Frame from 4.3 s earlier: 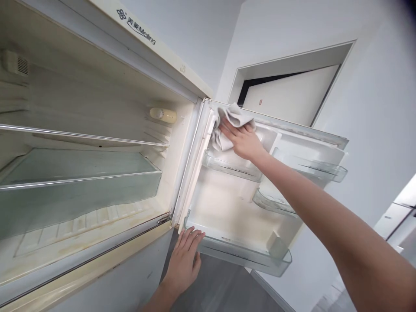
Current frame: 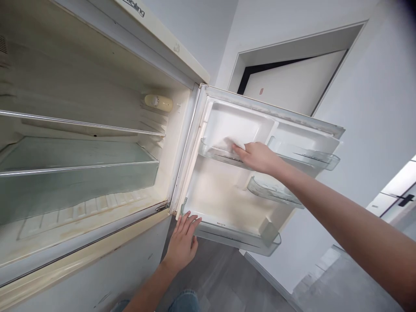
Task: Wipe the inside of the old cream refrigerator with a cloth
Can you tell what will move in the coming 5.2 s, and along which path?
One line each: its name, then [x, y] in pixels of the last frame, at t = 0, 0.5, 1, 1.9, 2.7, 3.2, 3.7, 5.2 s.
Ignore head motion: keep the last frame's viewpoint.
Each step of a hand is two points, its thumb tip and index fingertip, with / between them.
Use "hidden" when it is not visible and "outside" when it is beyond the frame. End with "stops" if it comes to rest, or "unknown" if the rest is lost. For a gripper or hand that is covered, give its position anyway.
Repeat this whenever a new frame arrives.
light grey cleaning cloth: [228, 149] [228, 124] [205, 149] [260, 179] [203, 163] [229, 170] [215, 166] [301, 125]
right hand: [235, 145]/[245, 163] [245, 105]/[232, 114] [208, 166]/[200, 163] [248, 175]/[249, 168] [200, 163]/[208, 159] [228, 168]/[236, 161] [213, 164]/[219, 163] [310, 119]/[308, 120]

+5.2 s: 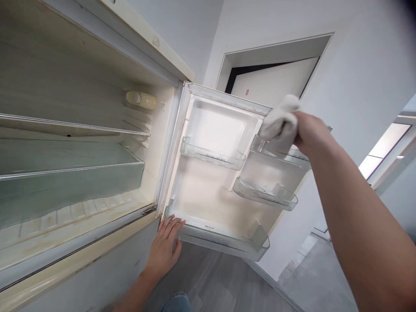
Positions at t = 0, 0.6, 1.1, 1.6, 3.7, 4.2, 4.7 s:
light grey cleaning cloth: [280, 125] [274, 124] [304, 104] [354, 69] hidden hidden [347, 167]
right hand: [287, 119]/[286, 120] [277, 125]/[277, 118] unknown

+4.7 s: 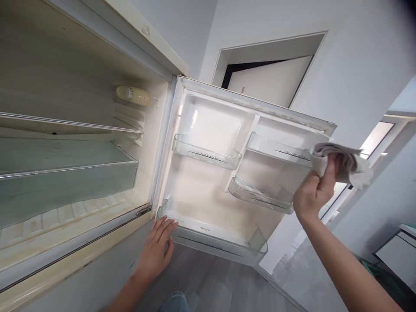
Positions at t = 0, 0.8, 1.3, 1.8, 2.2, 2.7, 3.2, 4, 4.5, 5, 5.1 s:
light grey cleaning cloth: [341, 164] [287, 172] [312, 179] [276, 172] [253, 168] [275, 175] [250, 172] [248, 177] [255, 184] [279, 197] [284, 200]
right hand: [314, 176]/[332, 155] [291, 180]/[286, 187] [314, 191]/[304, 192] unknown

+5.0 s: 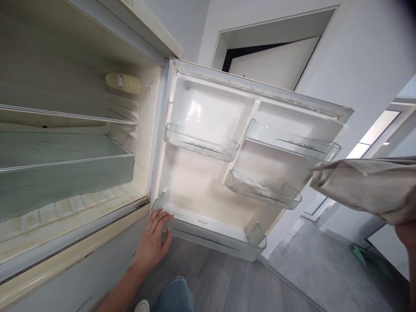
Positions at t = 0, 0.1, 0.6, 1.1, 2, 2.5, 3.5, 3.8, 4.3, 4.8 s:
light grey cleaning cloth: [277, 187] [282, 190] [308, 204] [219, 192] [251, 200] [229, 207] [180, 201] [198, 160] [209, 188] [239, 193]

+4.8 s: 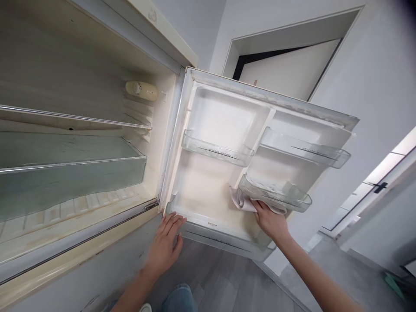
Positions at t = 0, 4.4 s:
light grey cleaning cloth: [250, 202] [259, 224]
right hand: [256, 210]/[248, 200] [271, 224]/[256, 224]

